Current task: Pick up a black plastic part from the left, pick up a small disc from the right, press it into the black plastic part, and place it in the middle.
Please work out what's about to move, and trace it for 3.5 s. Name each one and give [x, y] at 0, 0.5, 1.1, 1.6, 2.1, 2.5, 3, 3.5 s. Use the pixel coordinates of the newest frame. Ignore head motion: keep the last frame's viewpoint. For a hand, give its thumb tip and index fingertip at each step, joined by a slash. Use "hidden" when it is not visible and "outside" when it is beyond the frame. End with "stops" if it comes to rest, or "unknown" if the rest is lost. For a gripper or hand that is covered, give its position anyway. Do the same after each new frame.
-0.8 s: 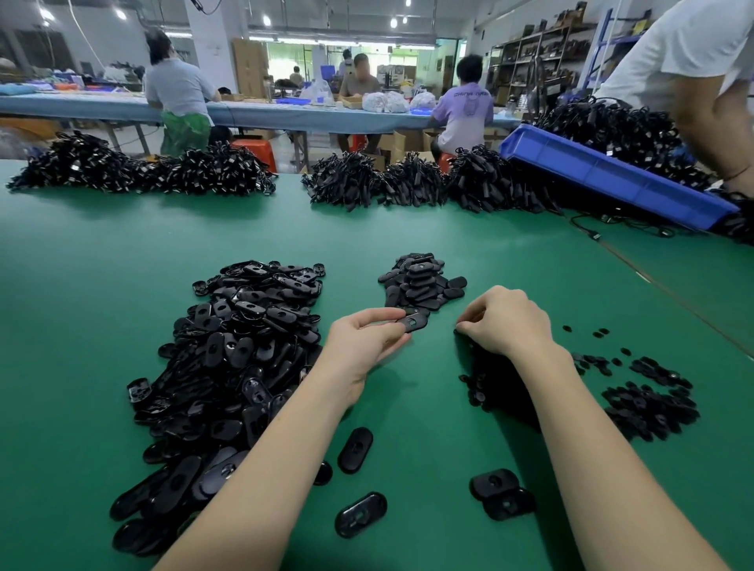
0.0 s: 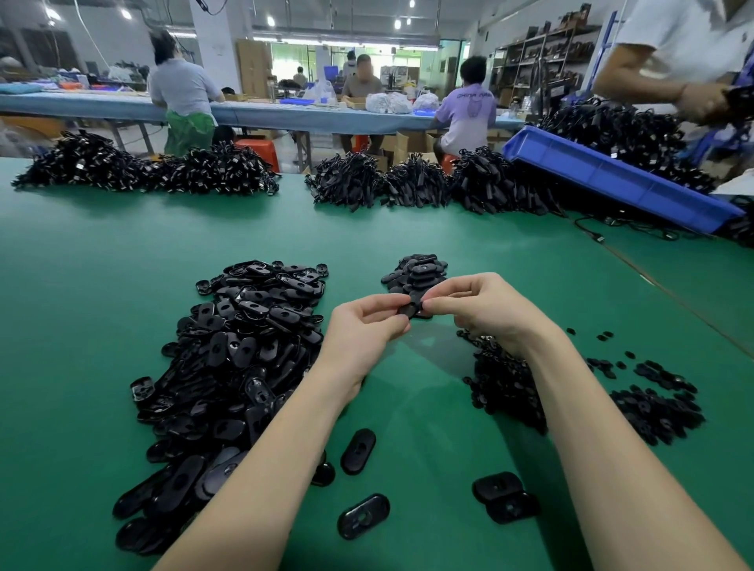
left hand: [406, 324]/[410, 301] [407, 323]/[410, 305] [399, 323]/[407, 306] [395, 327]/[402, 312] [402, 325]/[400, 313] [400, 323]/[398, 315] [404, 317]/[406, 303] [413, 289]/[406, 278]
right hand: [422, 307]/[424, 304] [417, 307]/[418, 309] [409, 313]/[416, 310] [407, 320]/[410, 316] [406, 325]/[414, 322] [405, 325]/[414, 321] [427, 302]/[432, 306] [432, 307]/[433, 313]

